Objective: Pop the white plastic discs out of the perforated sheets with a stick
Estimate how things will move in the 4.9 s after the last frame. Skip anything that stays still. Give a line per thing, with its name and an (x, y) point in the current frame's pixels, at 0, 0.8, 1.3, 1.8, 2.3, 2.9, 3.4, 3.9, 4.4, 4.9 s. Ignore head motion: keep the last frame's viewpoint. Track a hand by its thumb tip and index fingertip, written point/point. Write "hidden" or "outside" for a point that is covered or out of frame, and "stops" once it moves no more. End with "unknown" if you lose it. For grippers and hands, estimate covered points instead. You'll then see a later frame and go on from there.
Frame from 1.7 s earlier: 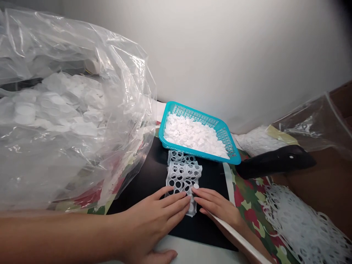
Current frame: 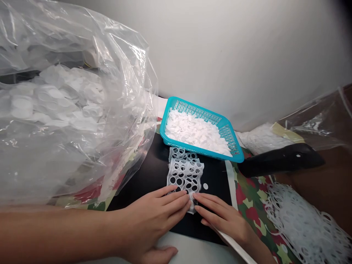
long white stick tool: (231, 242) (250, 238) (229, 255) (228, 256) (222, 258) (231, 247) (226, 257) (226, 261) (250, 246) (242, 217)
left hand: (177, 252)/(194, 209) (178, 254)/(194, 209) (178, 252)/(193, 213) (178, 252)/(192, 214) (177, 251)/(192, 215) (176, 251)/(193, 215) (180, 249)/(192, 217) (180, 247)/(189, 215) (182, 228)/(187, 216) (192, 205)/(185, 206)
right hand: (204, 217)/(194, 209) (221, 205)/(216, 194) (203, 227)/(194, 218) (202, 230)/(194, 220) (200, 227)/(193, 220) (209, 216)/(197, 204) (200, 225)/(191, 216) (199, 225)/(190, 216) (208, 219)/(194, 209) (208, 209)/(197, 207)

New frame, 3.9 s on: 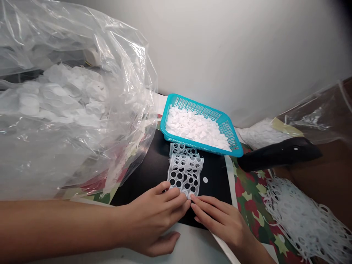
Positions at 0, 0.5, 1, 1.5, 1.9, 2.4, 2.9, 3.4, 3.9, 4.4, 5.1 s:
long white stick tool: (223, 246) (246, 231) (239, 207) (243, 222) (241, 214) (247, 235) (297, 214) (276, 161) (279, 149) (296, 161) (246, 184)
white perforated plastic sheet: (185, 171) (185, 171) (188, 168) (191, 170) (192, 169) (191, 168) (189, 171) (189, 173) (189, 174) (187, 173) (184, 175)
small white plastic disc: hidden hidden hidden hidden hidden (200, 194) (230, 171) (239, 139) hidden hidden hidden
left hand: (180, 234)/(189, 206) (182, 216)/(187, 206) (191, 196)/(185, 198) (194, 196)/(187, 200) (195, 202)/(191, 199) (192, 198)/(189, 195) (189, 197)/(187, 198) (193, 205)/(183, 207) (194, 209)/(187, 209) (187, 201)/(186, 204) (180, 164)/(179, 170)
right hand: (199, 215)/(190, 206) (206, 208)/(193, 200) (207, 200)/(196, 199) (207, 206)/(196, 202) (207, 203)/(197, 201) (210, 200)/(200, 194) (250, 180)/(239, 173) (247, 143)/(237, 137) (257, 137)/(245, 134) (255, 146)/(241, 143) (219, 181)/(208, 182)

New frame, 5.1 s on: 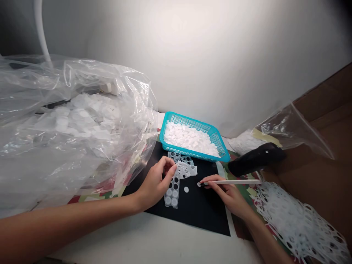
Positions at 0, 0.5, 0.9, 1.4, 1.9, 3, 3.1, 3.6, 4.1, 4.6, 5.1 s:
long white stick tool: (231, 182) (215, 182) (247, 166) (245, 171) (224, 218) (211, 253) (216, 243) (214, 241) (212, 233) (245, 172) (208, 205)
white perforated plastic sheet: (179, 175) (177, 175) (180, 173) (183, 175) (181, 182) (180, 182) (180, 182) (180, 181) (180, 181) (180, 184) (179, 180)
small white plastic disc: (199, 184) (187, 192) (208, 169) hidden hidden hidden hidden hidden hidden hidden hidden
small white plastic disc: (186, 189) (186, 194) (207, 170) hidden hidden hidden hidden hidden hidden hidden hidden
left hand: (176, 166)/(175, 171) (175, 166)/(174, 171) (179, 173)/(178, 178) (187, 203)/(188, 208) (183, 252)/(184, 223) (189, 261)/(184, 224) (189, 262)/(184, 224) (190, 262)/(184, 225) (188, 261)/(184, 223) (182, 254)/(186, 225) (175, 239)/(175, 210)
right hand: (210, 182)/(202, 185) (196, 186)/(188, 190) (222, 166)/(213, 168) (218, 166)/(211, 166) (196, 216)/(186, 211) (190, 222)/(179, 214) (190, 221)/(180, 213) (189, 223)/(179, 214) (194, 211)/(183, 201) (221, 156)/(216, 149) (182, 200)/(172, 196)

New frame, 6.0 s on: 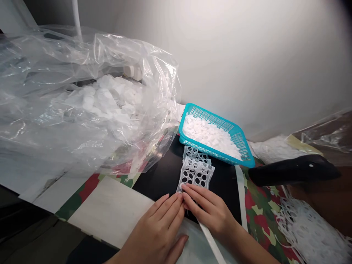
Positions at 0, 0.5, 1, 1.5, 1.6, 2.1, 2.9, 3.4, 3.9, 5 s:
long white stick tool: (209, 238) (240, 221) (223, 231) (243, 220) (219, 229) (236, 226) (236, 228) (223, 239) (256, 219) (231, 233)
left hand: (187, 233)/(188, 207) (187, 231)/(190, 205) (186, 231)/(188, 207) (187, 231)/(190, 204) (187, 231)/(190, 202) (185, 232)/(189, 201) (191, 242)/(190, 207) (191, 240)/(189, 206) (192, 239)/(192, 206) (184, 234)/(185, 212)
right hand: (191, 205)/(182, 198) (210, 190)/(202, 180) (190, 203)/(182, 195) (211, 194)/(202, 183) (199, 202)/(189, 193) (200, 205)/(190, 196) (199, 212)/(190, 201) (192, 211)/(188, 202) (224, 181)/(218, 171) (192, 214)/(182, 205)

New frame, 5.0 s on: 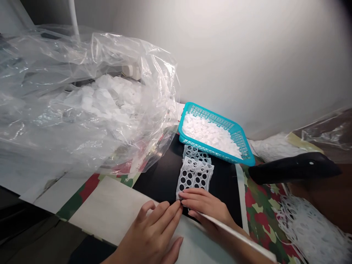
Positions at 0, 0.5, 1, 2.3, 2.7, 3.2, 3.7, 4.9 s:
long white stick tool: (231, 232) (214, 234) (270, 191) (235, 231) (207, 249) (212, 246) (234, 225) (230, 241)
left hand: (185, 233)/(185, 211) (184, 239)/(184, 211) (185, 239)/(188, 209) (187, 240)/(186, 211) (186, 237)/(186, 214) (186, 235)/(186, 212) stops
right hand: (192, 213)/(182, 204) (194, 205)/(185, 195) (240, 167)/(235, 157) (199, 213)/(188, 207) (192, 219)/(184, 210) (195, 214)/(184, 205) (200, 208)/(188, 202) (203, 217)/(192, 207)

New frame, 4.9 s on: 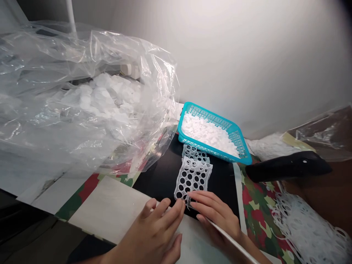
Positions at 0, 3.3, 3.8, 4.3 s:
long white stick tool: (228, 237) (297, 237) (244, 199) (238, 190)
white unpunched plastic sheet: hidden hidden (107, 94) (84, 23)
left hand: (185, 232)/(185, 208) (132, 164)/(145, 153) (112, 85)/(111, 78) outside
right hand: (202, 215)/(192, 205) (266, 225)/(253, 218) (220, 199)/(207, 195) (219, 193)/(203, 189)

